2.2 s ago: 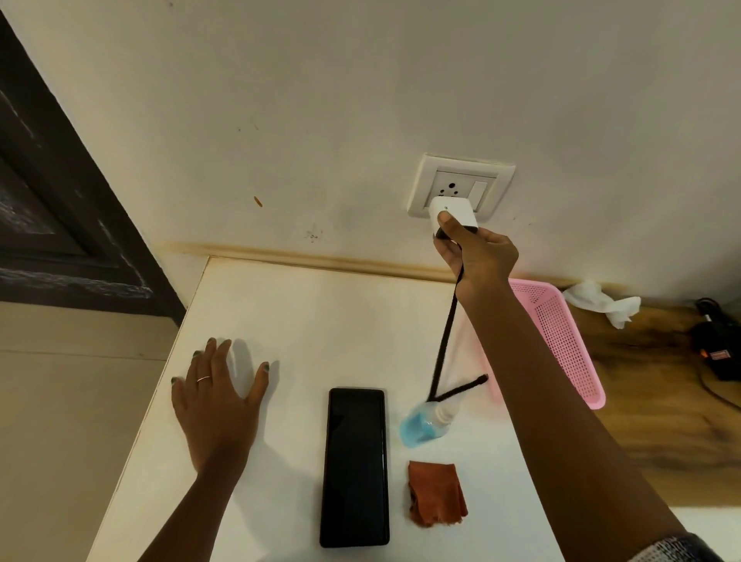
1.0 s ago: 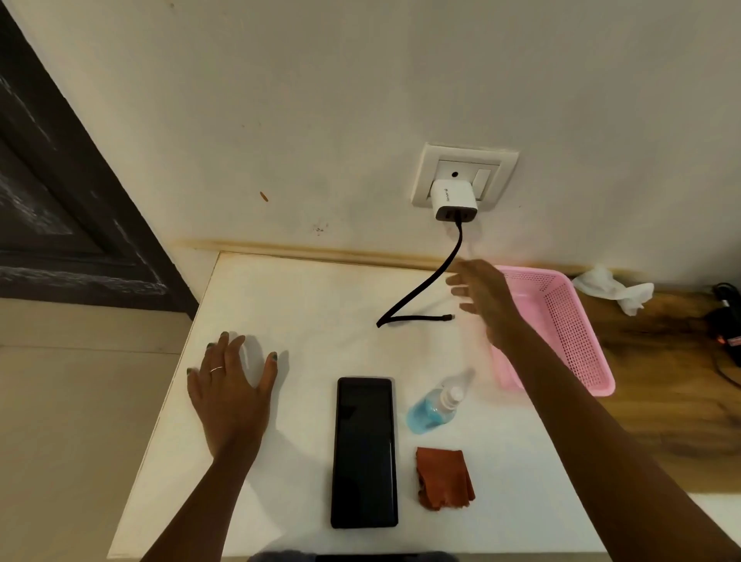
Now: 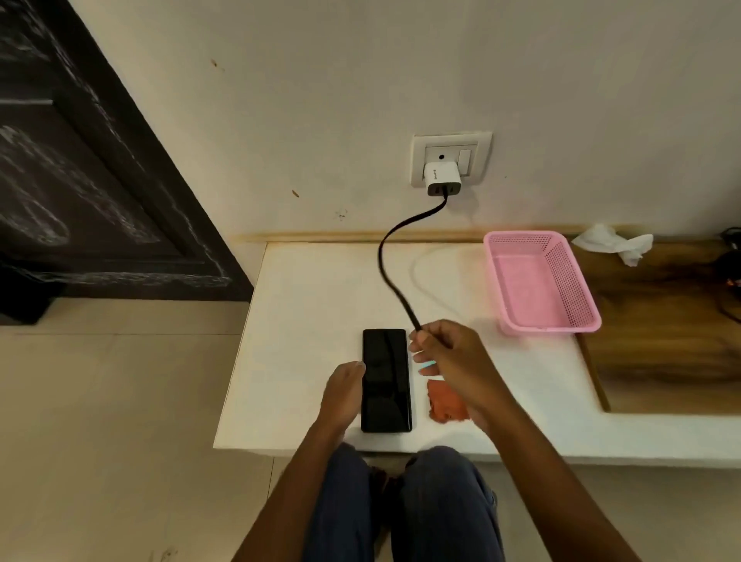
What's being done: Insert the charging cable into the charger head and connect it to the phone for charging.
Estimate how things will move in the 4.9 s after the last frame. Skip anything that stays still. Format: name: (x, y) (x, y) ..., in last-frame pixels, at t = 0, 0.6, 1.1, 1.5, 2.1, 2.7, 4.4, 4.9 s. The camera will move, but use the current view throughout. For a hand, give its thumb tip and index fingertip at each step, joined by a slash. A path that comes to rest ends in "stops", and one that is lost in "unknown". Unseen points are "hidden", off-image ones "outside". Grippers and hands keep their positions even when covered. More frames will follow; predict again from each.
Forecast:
black charging cable: (381, 249) (376, 293) (360, 274) (358, 247) (341, 253) (356, 243) (472, 303) (484, 313)
black smartphone: (386, 380) (384, 385) (370, 364) (341, 317) (330, 312) (343, 309) (324, 301) (327, 306)
left hand: (359, 364)/(371, 372) (357, 376)/(374, 383) (334, 352)/(380, 349) (310, 308)/(348, 292) (299, 302)/(337, 287) (312, 300)/(351, 286) (293, 301)/(335, 282) unknown
right hand: (422, 333)/(410, 337) (405, 388)/(400, 391) (396, 363)/(389, 369) (371, 314)/(371, 323) (349, 341)/(357, 328) (368, 333)/(373, 326) (368, 336)/(358, 352) unknown

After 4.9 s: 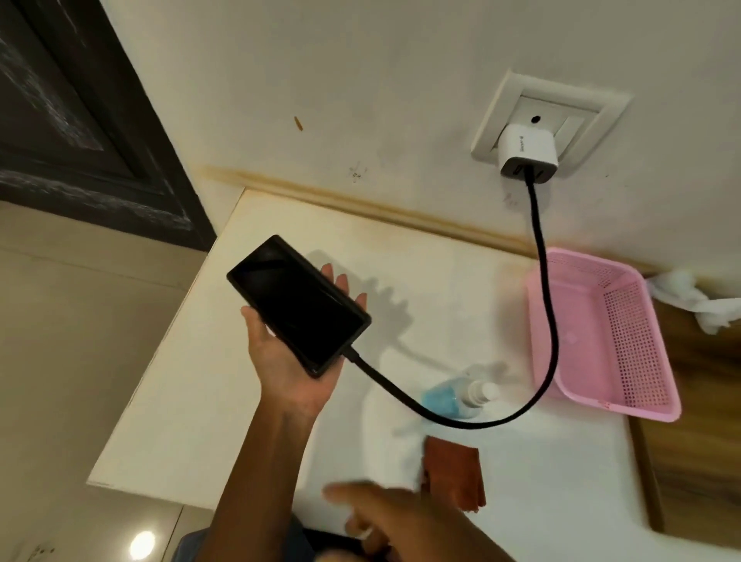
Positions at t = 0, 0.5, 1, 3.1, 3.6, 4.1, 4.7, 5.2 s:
black charging cable: (543, 375) (548, 386) (550, 387) (547, 406) (544, 406) (542, 406) (555, 391) (610, 340)
black smartphone: (306, 301) (309, 307) (312, 307) (332, 309) (333, 308) (334, 306) (328, 304) (321, 304)

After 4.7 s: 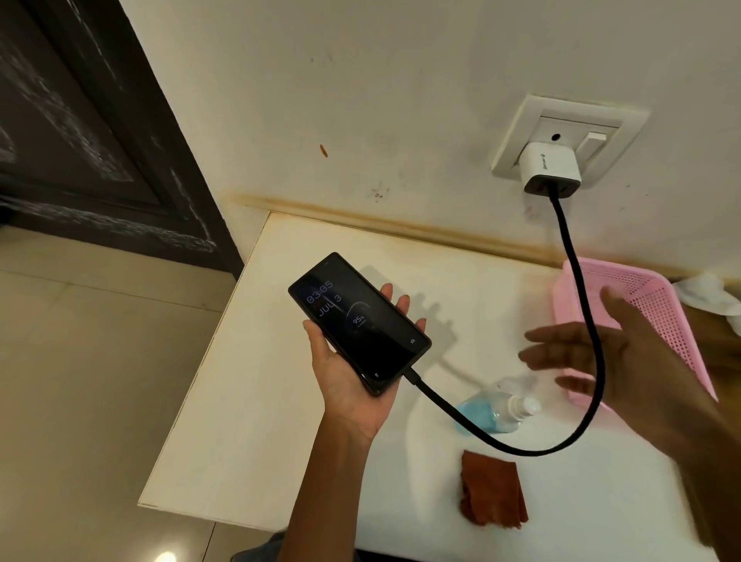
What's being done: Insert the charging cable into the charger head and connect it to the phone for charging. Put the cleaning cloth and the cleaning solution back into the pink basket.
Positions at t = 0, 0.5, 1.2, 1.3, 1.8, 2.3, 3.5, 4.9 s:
black charging cable: (595, 403) (650, 352) (580, 316) (580, 315) (575, 331) (565, 335) (583, 348) (571, 353)
black smartphone: (360, 323) (352, 323) (356, 325) (356, 324) (358, 339) (354, 341) (352, 333) (352, 333)
rust-orange cleaning cloth: (493, 490) (493, 490) (493, 490) (493, 490) (493, 490) (493, 490) (493, 490) (563, 531)
left hand: (317, 311)/(368, 284) (308, 322)/(356, 292) (332, 323)/(360, 302) (334, 323)/(360, 305) (337, 352)/(340, 349) (349, 350)/(325, 347) (356, 353)/(312, 357) (554, 532)/(511, 490)
right hand: (594, 299)/(528, 344) (666, 286)/(625, 313) (580, 310)/(573, 291) (577, 308)/(573, 290) (550, 329)/(546, 314) (527, 344)/(522, 336) (505, 366)/(514, 344) (589, 532)/(580, 506)

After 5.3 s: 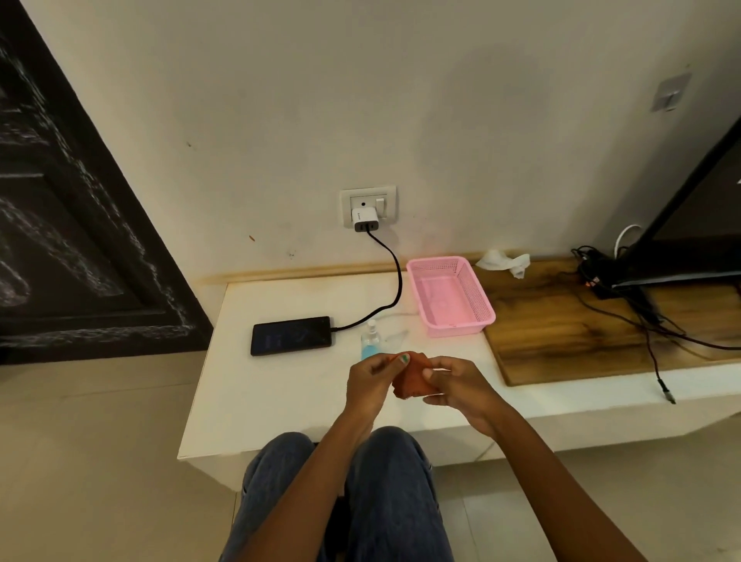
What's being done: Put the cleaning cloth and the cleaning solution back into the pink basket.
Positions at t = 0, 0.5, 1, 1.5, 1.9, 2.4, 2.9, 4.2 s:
rust-orange cleaning cloth: (415, 375) (427, 369) (449, 328) (451, 304) (454, 316) stops
small blue spray bottle: (370, 343) (370, 343) (370, 343) (370, 343) (370, 343) (370, 343) (373, 347) (455, 276)
left hand: (401, 354)/(396, 355) (408, 339)/(409, 346) (438, 323)/(436, 328) (440, 304)/(444, 306) (433, 310)/(440, 312) (411, 341)/(411, 351) (376, 359)/(368, 353) (441, 299)/(427, 273)
right hand: (420, 368)/(420, 361) (437, 354)/(437, 348) (457, 317)/(462, 314) (463, 298)/(460, 291) (470, 307)/(466, 298) (425, 330)/(414, 326) (366, 349)/(379, 332) (449, 277)/(462, 270)

